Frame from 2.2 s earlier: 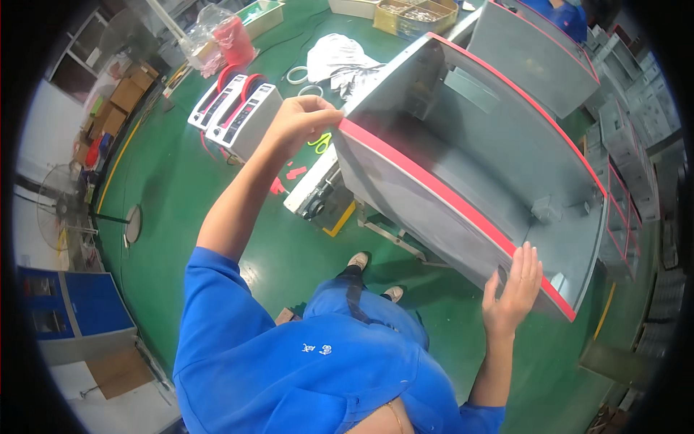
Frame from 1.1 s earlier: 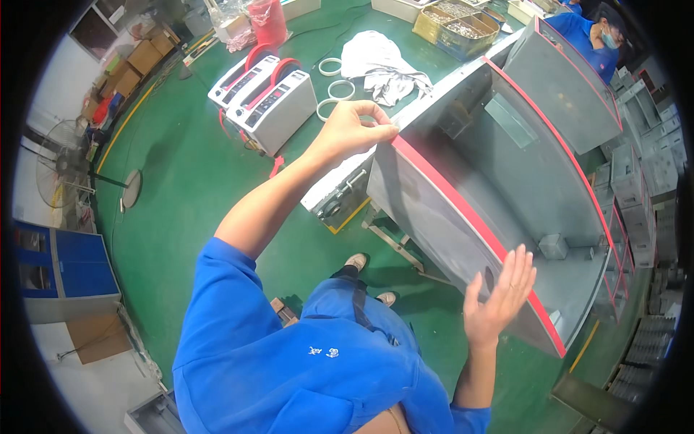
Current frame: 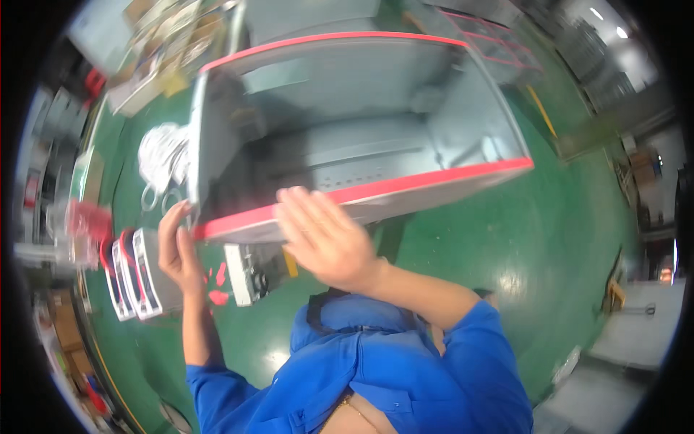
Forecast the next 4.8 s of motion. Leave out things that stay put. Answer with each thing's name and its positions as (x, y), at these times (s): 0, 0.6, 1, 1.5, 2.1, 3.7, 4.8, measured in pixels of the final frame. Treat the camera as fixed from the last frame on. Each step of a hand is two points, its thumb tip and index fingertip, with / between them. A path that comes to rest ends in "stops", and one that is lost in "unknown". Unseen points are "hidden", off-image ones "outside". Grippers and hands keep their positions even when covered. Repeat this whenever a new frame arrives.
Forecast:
grey open metal cabinet: (347, 136) (362, 139) (352, 131) (369, 133) (371, 119) stops
red tape strip: hidden hidden hidden hidden (173, 302) (347, 228) (327, 197)
left hand: (181, 228)/(183, 207) (209, 192)/(213, 181) (327, 231)/(323, 212) (381, 250)/(380, 227) (176, 306)/(171, 305) (218, 189)/(219, 186) (217, 132)/(215, 135)
right hand: (295, 246)/(287, 209) (528, 166)/(534, 151) (501, 68)/(499, 59) (430, 268)/(419, 241) (297, 334)/(286, 320) (463, 255)/(466, 246) (432, 246)/(434, 248)

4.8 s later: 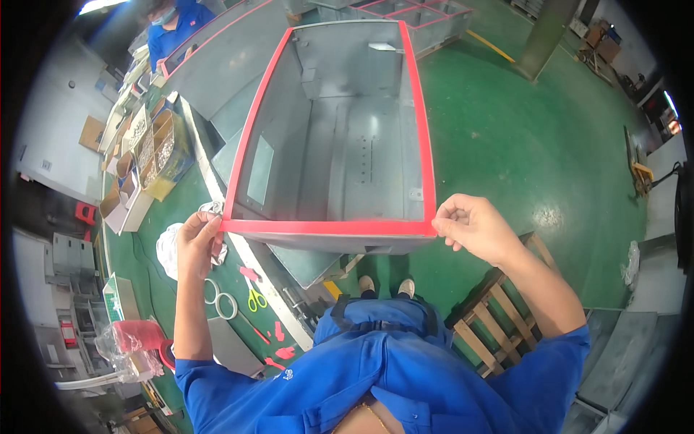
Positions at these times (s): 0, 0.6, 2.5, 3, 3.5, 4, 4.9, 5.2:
right hand: (436, 222)/(439, 223) (433, 227)/(437, 229) (436, 227)/(437, 222) (439, 231)/(439, 220) (433, 236)/(428, 227) (436, 225)/(434, 220) stops

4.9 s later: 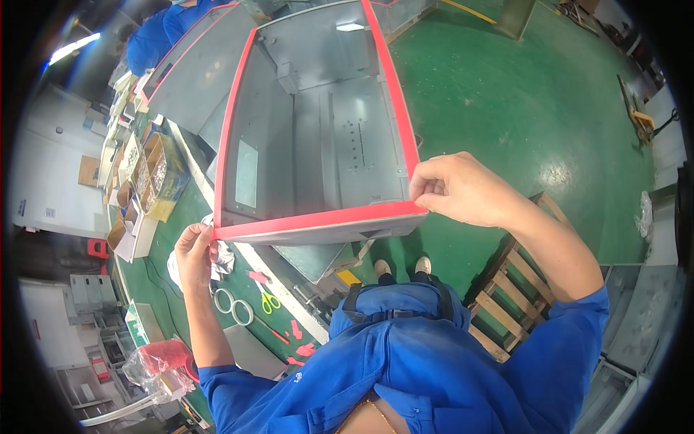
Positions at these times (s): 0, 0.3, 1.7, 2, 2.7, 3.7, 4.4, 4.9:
red tape strip: (317, 220) (316, 220) (306, 224) (305, 219) stops
left hand: (208, 229)/(208, 232) (208, 230)/(208, 232) (210, 235)/(211, 238) (221, 224)/(222, 225) stops
right hand: (429, 197)/(422, 196) (427, 198)/(423, 196) (430, 198)/(429, 185) (445, 194)/(447, 181) stops

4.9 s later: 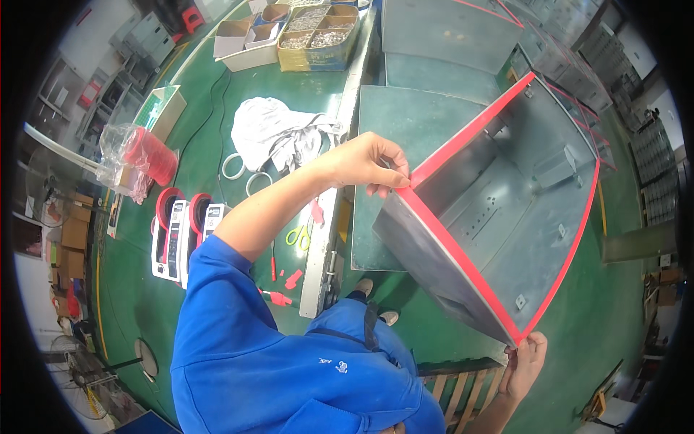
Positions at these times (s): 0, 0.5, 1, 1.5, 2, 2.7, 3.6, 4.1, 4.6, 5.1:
red tape strip: (464, 261) (463, 262) (470, 269) (474, 277) (485, 291) (466, 270) (473, 281) (436, 239) stops
left hand: (405, 186)/(402, 184) (402, 182)/(404, 170) (409, 176)/(408, 166) (382, 159)/(382, 153) (369, 178)/(363, 165) (399, 288)/(404, 274) (441, 281)/(467, 263) (394, 219)/(417, 194) (487, 324)/(502, 303) (510, 348)/(524, 331)
right hand: (524, 339)/(532, 333) (523, 339)/(527, 335) (518, 353)/(530, 338) (503, 335)/(505, 328) (528, 331)/(529, 328) (449, 222)/(420, 231) (455, 223)/(422, 230) (533, 231)/(486, 220) (552, 252)/(514, 236) (381, 257)/(370, 200)

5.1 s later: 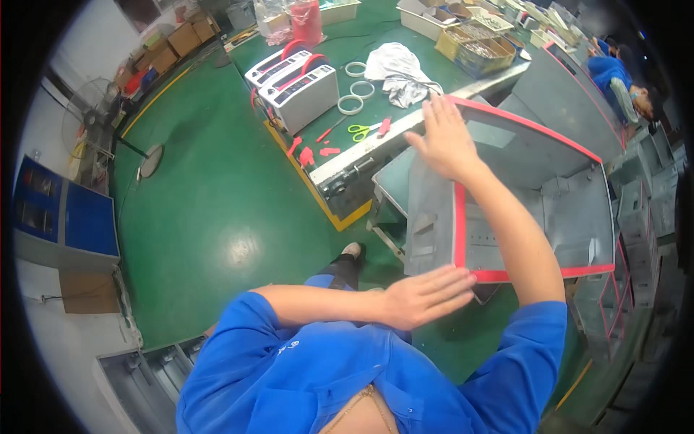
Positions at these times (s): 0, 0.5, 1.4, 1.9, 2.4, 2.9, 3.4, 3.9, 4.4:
grey open metal cabinet: (512, 197) (512, 197) (505, 215) (510, 180) (527, 201) stops
red tape strip: hidden hidden (270, 154) (314, 229) (471, 371) (574, 328) (609, 243) (603, 195) (606, 204)
left hand: (441, 304)/(467, 291) (279, 139)/(277, 126) (270, 140)/(268, 139) (315, 229)/(313, 224) (460, 367)/(464, 364) (552, 333)/(555, 327) (579, 273)/(582, 265) (591, 261)/(590, 259) (604, 275)/(602, 276)
right hand: (409, 134)/(429, 101) (417, 219)/(443, 169) (437, 226)/(449, 205) (418, 206)/(437, 182) (477, 380)/(483, 374) (590, 329)/(594, 326) (628, 228)/(628, 223) (609, 158)/(608, 156) (603, 158)/(601, 157)

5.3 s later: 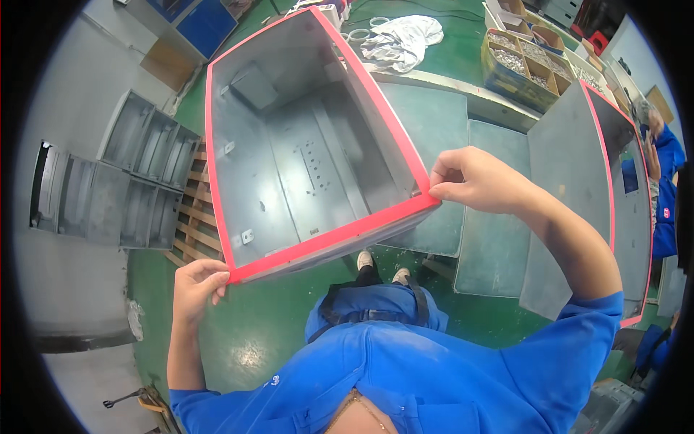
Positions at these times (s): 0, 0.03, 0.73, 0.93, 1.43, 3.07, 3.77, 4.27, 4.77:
left hand: (225, 273)/(225, 273) (225, 273)/(225, 273) (229, 274)/(230, 274) (229, 274)/(230, 274) (230, 274)/(230, 275) (240, 270)/(241, 273) (246, 271)/(243, 268) (241, 282)/(238, 263) (254, 290)/(257, 277)
right hand: (438, 190)/(441, 188) (438, 190)/(441, 188) (438, 192)/(441, 191) (438, 192)/(441, 191) (440, 194)/(440, 191) (456, 181)/(457, 180) (457, 184)/(457, 184) (442, 186)/(443, 185) (456, 185)/(455, 186)

